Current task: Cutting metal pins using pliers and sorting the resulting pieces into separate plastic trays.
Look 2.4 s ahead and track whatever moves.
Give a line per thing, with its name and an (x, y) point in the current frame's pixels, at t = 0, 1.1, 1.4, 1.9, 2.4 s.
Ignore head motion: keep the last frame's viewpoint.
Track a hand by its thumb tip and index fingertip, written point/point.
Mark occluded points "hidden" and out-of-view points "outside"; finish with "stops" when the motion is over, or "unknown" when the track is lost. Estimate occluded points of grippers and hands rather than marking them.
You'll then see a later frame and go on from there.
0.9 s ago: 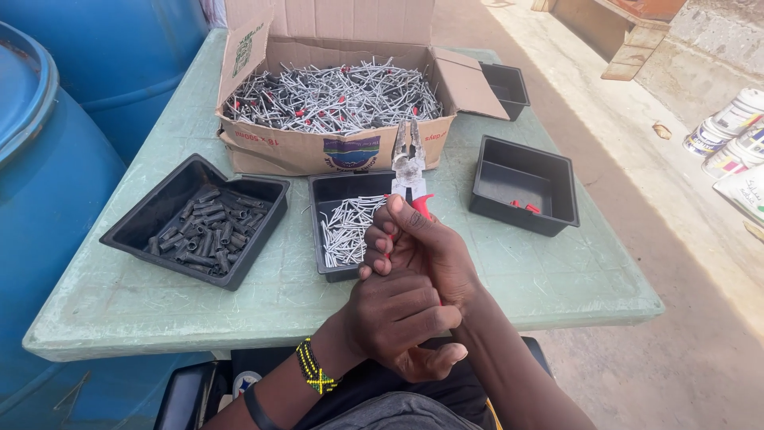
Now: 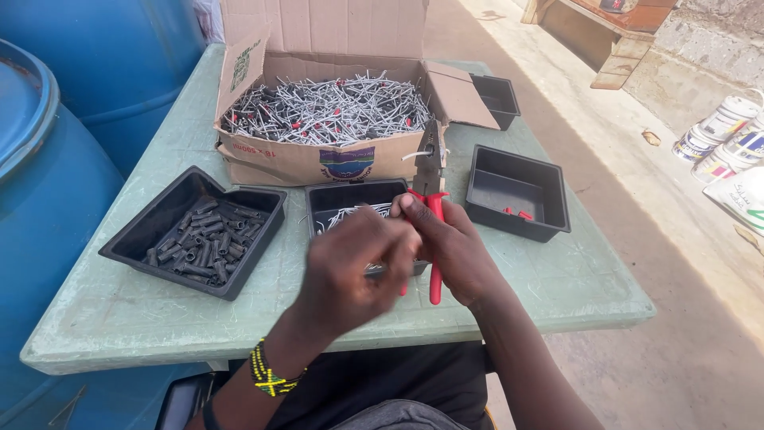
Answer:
red-handled pliers: (427, 193) (399, 220) (404, 220) (400, 214) (409, 221)
bent metal pin: (417, 155) (373, 182) (365, 172) (368, 165) (366, 196)
left hand: (418, 242)/(421, 239) (349, 184)/(359, 173) (336, 175)/(347, 165) (338, 171)/(357, 187) (347, 193)/(351, 190)
right hand: (397, 190)/(392, 219) (363, 245)/(350, 236) (382, 241)/(368, 217) (380, 231)/(358, 245) (416, 250)/(413, 215)

